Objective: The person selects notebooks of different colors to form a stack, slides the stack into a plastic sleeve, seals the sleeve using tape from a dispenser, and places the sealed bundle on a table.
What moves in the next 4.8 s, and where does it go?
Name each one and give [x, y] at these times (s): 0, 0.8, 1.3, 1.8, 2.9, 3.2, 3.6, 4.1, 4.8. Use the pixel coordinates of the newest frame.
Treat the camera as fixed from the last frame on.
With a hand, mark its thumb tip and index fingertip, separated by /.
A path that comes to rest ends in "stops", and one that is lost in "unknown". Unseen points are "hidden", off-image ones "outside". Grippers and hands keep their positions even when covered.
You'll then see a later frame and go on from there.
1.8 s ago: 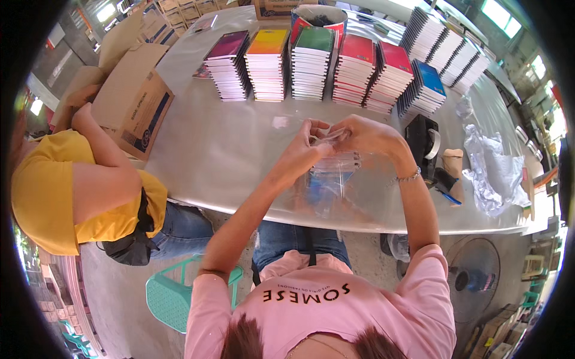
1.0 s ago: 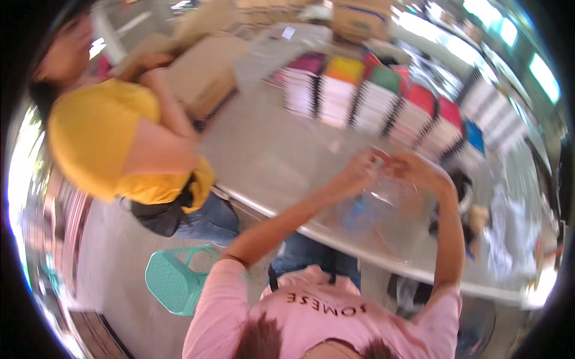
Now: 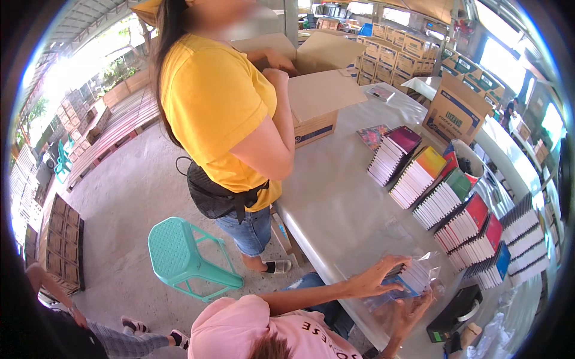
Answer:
left hand: [400, 290]/[408, 259] [402, 295]/[414, 276] [398, 290]/[411, 269] [393, 286]/[405, 265] [403, 284]/[407, 277] [409, 277]/[413, 271] [417, 267]/[424, 252] [415, 267]/[421, 263] [404, 286]/[412, 277]
right hand: [398, 301]/[430, 287] [411, 295]/[435, 284] [435, 262]/[433, 241] [403, 303]/[432, 291] [406, 291]/[415, 282] [415, 282]/[422, 274] [421, 275]/[422, 263] [419, 281]/[424, 265] [409, 287]/[417, 277]

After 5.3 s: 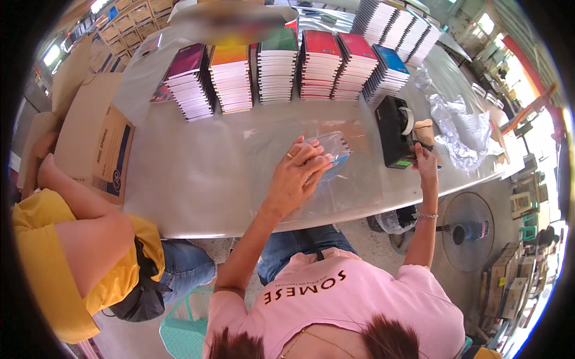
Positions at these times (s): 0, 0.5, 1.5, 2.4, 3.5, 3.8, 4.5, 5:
plastic-wrapped notebook bundle: [329, 153] [330, 152] [326, 153] [328, 155] [172, 165] [170, 164] [170, 164] hidden
left hand: [327, 168]/[328, 160] [324, 167]/[328, 160] [328, 168]/[325, 163] [330, 179]/[325, 142] [188, 194]/[177, 173] [207, 200]/[178, 191] [227, 193]/[205, 182] [229, 193]/[210, 182]
right hand: [414, 143]/[411, 149] [417, 152]/[413, 157] [338, 157]/[341, 168] [330, 164]/[338, 174] [360, 198]/[365, 179] [361, 197]/[365, 179] [356, 155]/[355, 139] [406, 62]/[407, 55]

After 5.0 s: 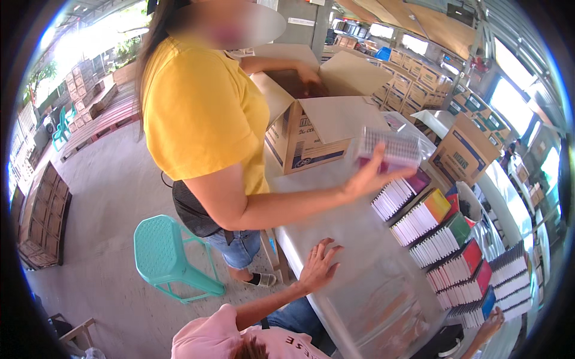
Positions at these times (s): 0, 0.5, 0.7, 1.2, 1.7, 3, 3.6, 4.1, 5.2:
blue spiral notebook: [488, 302] [488, 302] [488, 302] [488, 302] [488, 302] [490, 301] [488, 299] [486, 296] [410, 286]
pink spiral notebook: [482, 276] [482, 276] [482, 276] [482, 276] [482, 276] [482, 276] [482, 276] [482, 276] [491, 265]
left hand: [337, 264]/[341, 247] [336, 263]/[340, 247] [336, 262]/[340, 248] [335, 262]/[339, 247] [326, 253]/[331, 236] [403, 309]/[410, 287] [396, 312]/[402, 293] [440, 295]/[446, 286] [398, 269]/[399, 268]
right hand: [493, 313]/[499, 309] [489, 296]/[493, 298] [491, 298]/[494, 297] [491, 296]/[494, 293] [476, 310]/[482, 295] [474, 316]/[489, 299] [475, 316]/[486, 299] [470, 318]/[480, 303] [490, 268]/[507, 259]

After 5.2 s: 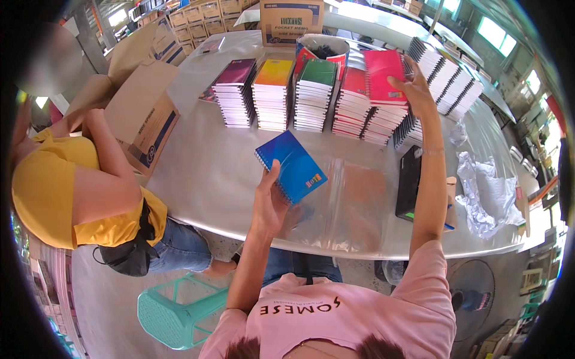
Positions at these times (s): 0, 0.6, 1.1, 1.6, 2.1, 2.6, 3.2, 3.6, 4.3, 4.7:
pink spiral notebook: [385, 75] [292, 166] [285, 168] hidden hidden hidden hidden hidden hidden hidden
red spiral notebook: [354, 82] [354, 82] [349, 74] [271, 164] [257, 172] [253, 173] [207, 178] [189, 186] [198, 187] [203, 186]
green spiral notebook: [319, 73] [319, 73] [319, 73] [319, 73] [304, 75] [286, 59] [243, 172] [219, 177] [231, 176] [237, 177]
yellow spiral notebook: [273, 73] [273, 73] [273, 73] [273, 73] [273, 73] [273, 73] [262, 72] [264, 73] [273, 57] [239, 69]
left hand: [272, 160]/[283, 156] [287, 167]/[287, 158] [280, 169]/[280, 159] [271, 159]/[279, 152] [258, 166]/[265, 158] [247, 160]/[266, 153] [248, 165]/[260, 158] [221, 168]/[240, 160] [231, 171]/[245, 162] [237, 169]/[253, 162]
right hand: [386, 78]/[402, 58] [356, 79]/[372, 74] [352, 70]/[372, 54] [308, 92]/[310, 66] [304, 88]/[300, 77] [326, 49]/[317, 33] [263, 85]/[250, 74] [259, 88]/[252, 77] [285, 52]/[277, 37] [268, 62]/[258, 37]

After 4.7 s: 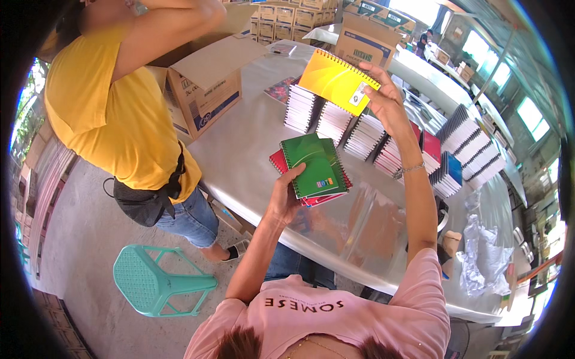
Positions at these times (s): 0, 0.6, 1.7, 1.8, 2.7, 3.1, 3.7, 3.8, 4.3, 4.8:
blue spiral notebook: hidden hidden hidden hidden [351, 233] [341, 237] [343, 242] [342, 242] [360, 217] [357, 216]
red spiral notebook: [279, 162] [280, 157] [266, 162] [276, 168] hidden hidden hidden hidden hidden hidden
green spiral notebook: [314, 165] [317, 165] [283, 195] [331, 165] hidden hidden hidden hidden hidden hidden
yellow spiral notebook: [339, 82] [324, 103] [289, 180] [285, 173] hidden hidden hidden hidden hidden hidden
purple spiral notebook: [312, 82] [312, 82] [301, 158] [310, 186] hidden hidden hidden hidden hidden hidden
left hand: [302, 162]/[314, 162] [288, 150]/[313, 154] [278, 163]/[297, 162] [300, 177]/[311, 175] [350, 235]/[347, 190] [350, 236]/[344, 198] [343, 239]/[340, 205] [340, 238]/[341, 206] [365, 217]/[356, 208] [357, 215]/[349, 206]
right hand: [365, 87]/[361, 64] [362, 104]/[358, 90] [331, 180]/[314, 167] [337, 220]/[322, 198] [350, 233]/[378, 208] [344, 240]/[369, 216] [345, 247]/[359, 225] [345, 245]/[361, 224] [366, 228]/[369, 218] [363, 225]/[366, 220]

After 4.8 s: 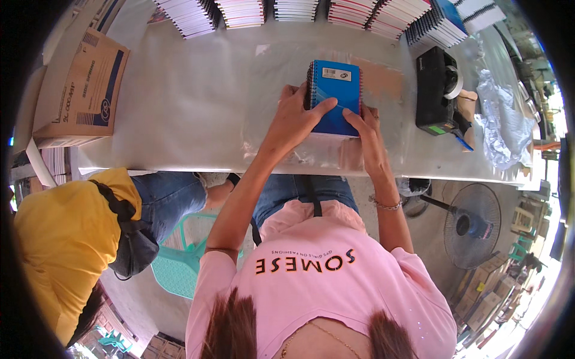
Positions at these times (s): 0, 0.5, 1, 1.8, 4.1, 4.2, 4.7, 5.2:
left hand: [333, 103]/[317, 90] [282, 110]/[249, 92] [279, 117]/[253, 99] [267, 113]/[251, 100] [283, 109]/[272, 92] [282, 98]/[275, 79] [288, 82]/[293, 73] [303, 75]/[304, 63]
right hand: [347, 112]/[350, 99] [376, 136]/[398, 123] [375, 139]/[398, 127] [374, 141]/[388, 126] [389, 125]/[393, 125] [390, 123]/[396, 119] [385, 104]/[380, 91] [379, 93]/[372, 90]

